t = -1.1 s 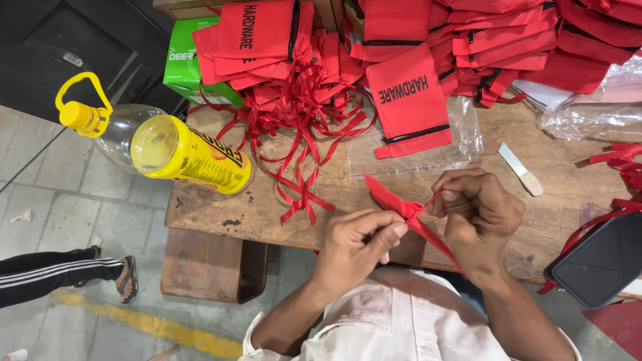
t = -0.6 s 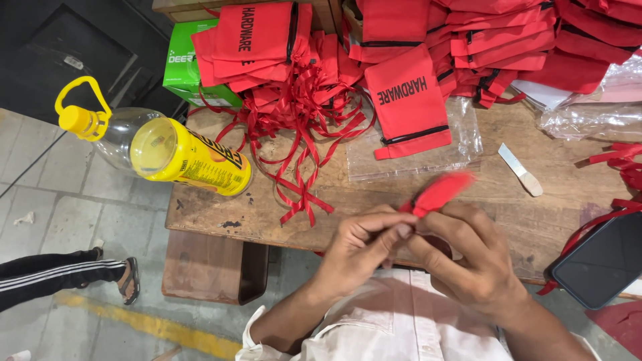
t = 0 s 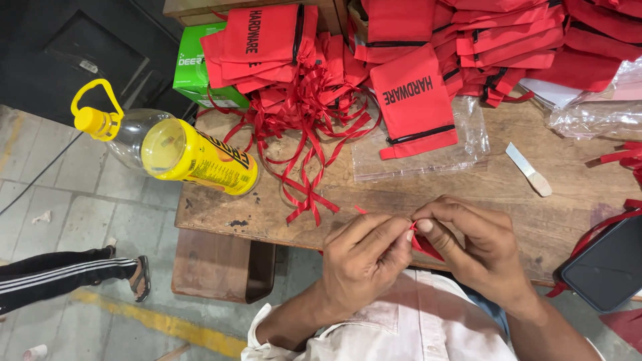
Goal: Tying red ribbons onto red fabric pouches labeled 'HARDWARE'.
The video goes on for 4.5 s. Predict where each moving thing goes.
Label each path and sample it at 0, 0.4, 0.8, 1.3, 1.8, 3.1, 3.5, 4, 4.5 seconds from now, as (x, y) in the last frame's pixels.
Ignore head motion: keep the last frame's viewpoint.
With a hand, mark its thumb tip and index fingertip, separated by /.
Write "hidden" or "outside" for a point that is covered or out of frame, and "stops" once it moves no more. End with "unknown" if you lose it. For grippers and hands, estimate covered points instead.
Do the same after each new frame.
red HARDWARE pouch: (421, 241) (423, 261) (414, 248) (435, 240) (426, 229) (568, 123) stops
red ribbon: (412, 227) (395, 208) (386, 235) (370, 199) (415, 220) (439, 204) (453, 218) (464, 230) (445, 240)
small knife with pale handle: (529, 169) (529, 169) (529, 169) (529, 169) (529, 169) (529, 169) (527, 225) (494, 232) (463, 239)
left hand: (408, 233)/(405, 220) (412, 235)/(412, 219) (412, 234)/(407, 227) (405, 228)/(413, 228) (407, 222)/(410, 218) (409, 239)/(417, 231) (433, 262)/(454, 241) (446, 229)/(471, 237) (435, 249)/(431, 236)
right hand: (423, 227)/(419, 216) (429, 220)/(417, 218) (410, 246)/(406, 228) (415, 246)/(434, 220) (449, 231)/(453, 233) (528, 202)/(546, 198) (511, 254)/(528, 252) (460, 274)/(459, 246) (468, 261)/(475, 253)

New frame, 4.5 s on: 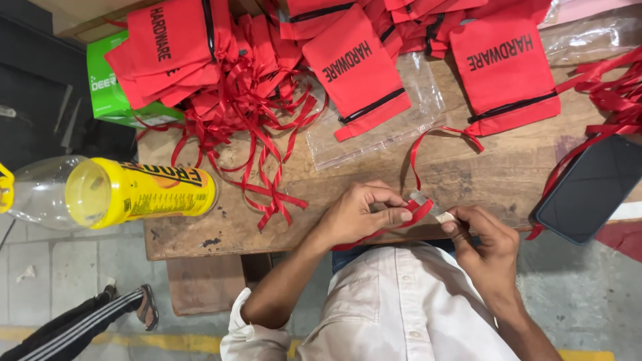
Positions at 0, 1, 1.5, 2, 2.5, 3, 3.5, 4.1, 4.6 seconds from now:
red HARDWARE pouch: (505, 70) (505, 70) (505, 70) (320, 38) (198, 17) (170, 58) (192, 50) stops
red HARDWARE pouch: (356, 72) (356, 72) (356, 72) (356, 72) (356, 72) (356, 72) (354, 90) (376, 52) (366, 149)
red ribbon: (417, 209) (390, 195) (299, 240) (315, 194) (310, 190) (315, 185) (316, 187) (319, 180) (341, 206)
small knife with pale handle: (431, 208) (503, 187) (435, 189) stops
left hand: (408, 222)/(405, 206) (391, 210)/(388, 205) (284, 198)/(257, 176) (313, 200)/(298, 183) (315, 195)/(300, 180) (320, 191)/(308, 177) (320, 193)/(310, 178) (324, 187)/(312, 172) (341, 215)/(335, 199)
right hand: (445, 224)/(451, 214) (514, 199)/(515, 196) (469, 170)/(481, 141) unknown

